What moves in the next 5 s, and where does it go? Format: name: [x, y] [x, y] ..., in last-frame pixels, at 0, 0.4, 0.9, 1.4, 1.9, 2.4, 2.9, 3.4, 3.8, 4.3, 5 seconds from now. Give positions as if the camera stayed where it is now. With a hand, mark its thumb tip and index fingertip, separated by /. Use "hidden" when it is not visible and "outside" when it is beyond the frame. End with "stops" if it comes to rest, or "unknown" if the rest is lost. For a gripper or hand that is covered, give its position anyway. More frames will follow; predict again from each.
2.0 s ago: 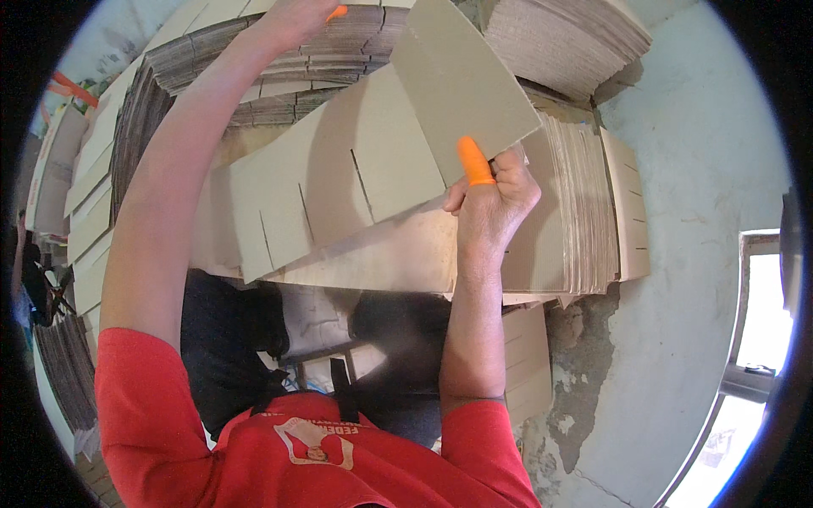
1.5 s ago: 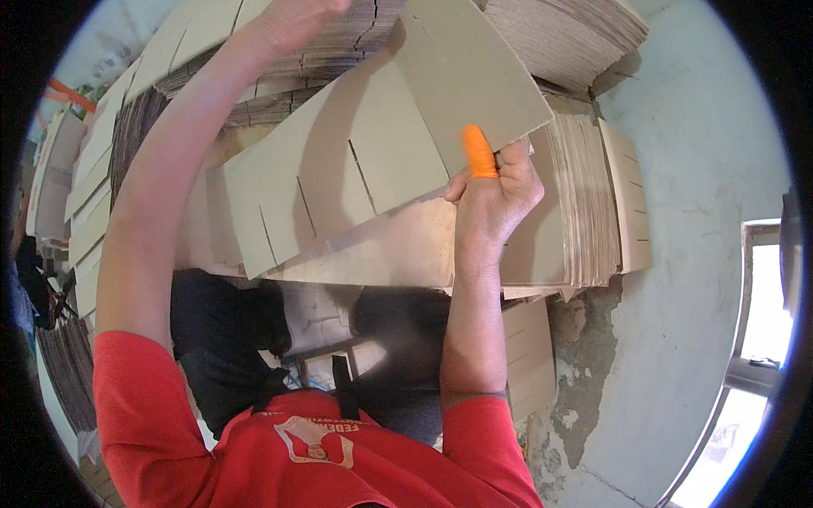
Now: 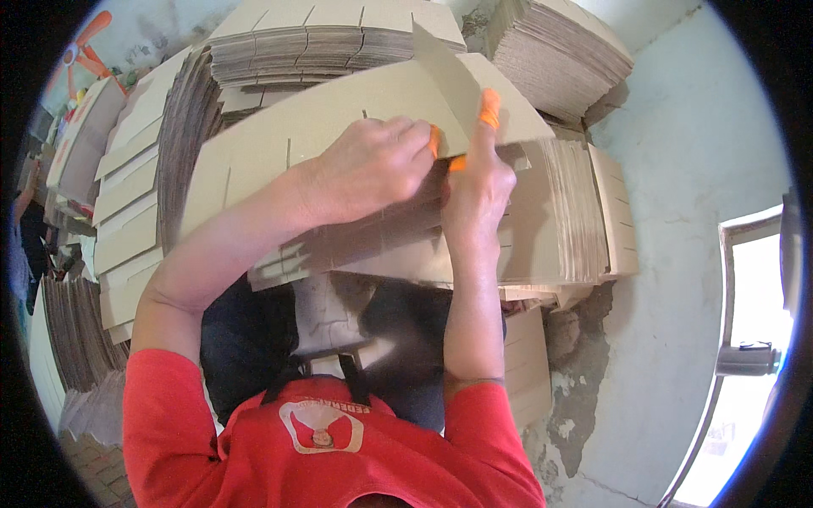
cardboard divider grid assembly: [368, 229] [362, 170] [363, 162] [363, 161] [372, 172] [354, 172] [328, 168] [312, 157] [323, 179] [330, 173] [336, 172]
long slotted cardboard strip: [337, 121] [362, 127] [343, 114] [347, 103] [301, 113] [301, 113] [301, 113] [301, 113] [301, 113] [284, 82] [294, 90]
short slotted cardboard sheet: [531, 216] [531, 216] [531, 216] [531, 216] [525, 207] [571, 144] [473, 159] [458, 156] [444, 164] [429, 164] [398, 173]
left hand: [398, 154]/[418, 130] [333, 129]/[333, 72] [212, 134]/[200, 120] [218, 95]/[213, 85] [279, 125]/[278, 100] [355, 204]/[357, 189] [362, 213]/[359, 200] [363, 183]/[358, 168] [342, 166]/[332, 164] [334, 105]/[335, 92] [335, 107]/[328, 103]
right hand: [464, 149]/[479, 104] [430, 100]/[428, 98] [484, 222]/[485, 193] [504, 233]/[514, 203] [557, 233]/[576, 222] [619, 192]/[655, 150] [535, 173]/[557, 112] [513, 172]/[532, 108] [498, 180]/[517, 116] [499, 189]/[513, 131] [439, 209]/[432, 159]

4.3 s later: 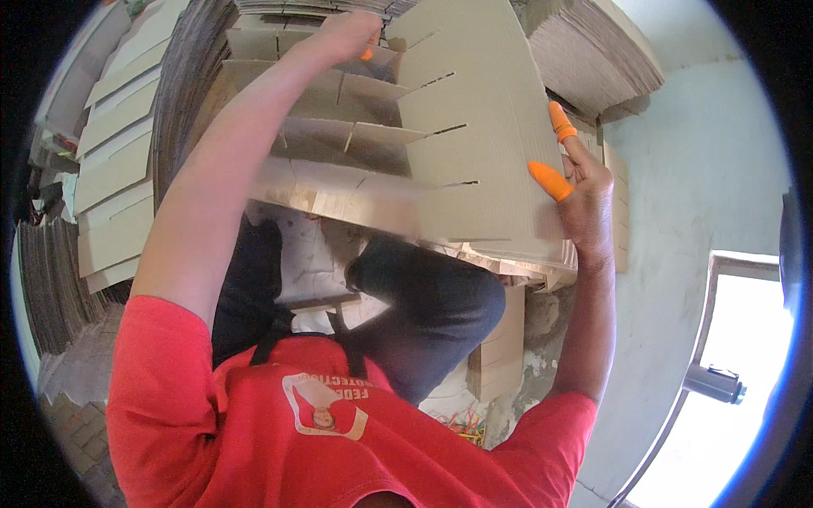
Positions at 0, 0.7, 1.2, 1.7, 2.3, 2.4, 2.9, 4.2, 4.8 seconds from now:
cardboard divider grid assembly: [349, 117] [357, 116] [391, 128] [391, 128] [327, 112] [324, 112] [319, 111] [325, 103] [332, 112]
long slotted cardboard strip: [318, 15] [327, 25] [314, 43] stops
short slotted cardboard sheet: [473, 127] [437, 128] [437, 168] stops
short slotted cardboard sheet: [530, 246] [530, 246] [530, 246] [540, 183] [486, 126] [463, 122] [418, 104] [375, 109] [368, 121]
left hand: [364, 48]/[368, 35] [364, 50]/[358, 45] [385, 64]/[414, 36] [383, 66]/[385, 30] [331, 157]/[333, 141] [330, 156]/[331, 147] [334, 154]/[332, 145] [339, 146]/[334, 140] [341, 156]/[338, 147]
right hand: [532, 167]/[556, 115] [468, 174]/[473, 122] [519, 178]/[534, 160] [563, 232]/[580, 230] [567, 187]/[601, 149] [543, 174]/[575, 131] [497, 139]/[518, 89] [413, 146]/[423, 90] [413, 170]/[404, 114]

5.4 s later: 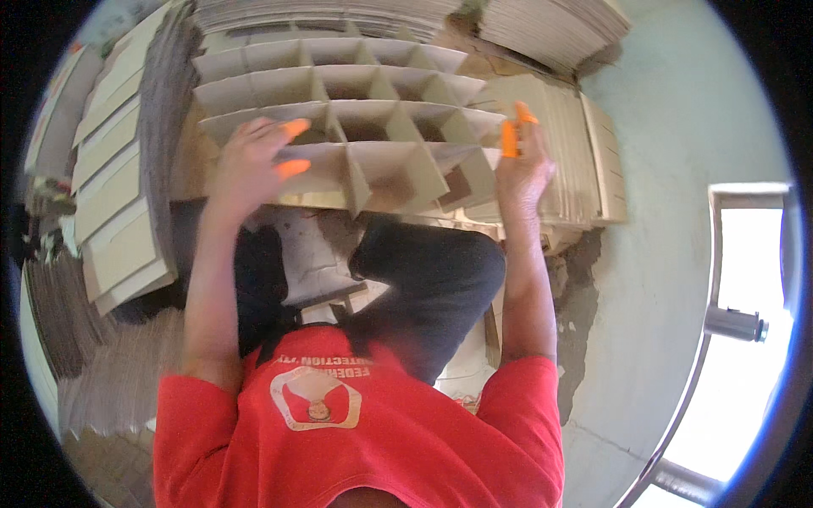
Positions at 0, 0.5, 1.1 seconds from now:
short slotted cardboard sheet: [527, 140] [527, 140] [608, 75]
left hand: [298, 163]/[303, 127] [256, 164]/[251, 131] [255, 159]/[257, 144]
right hand: [500, 132]/[513, 110] [538, 177]/[560, 164] [607, 136]/[639, 124]

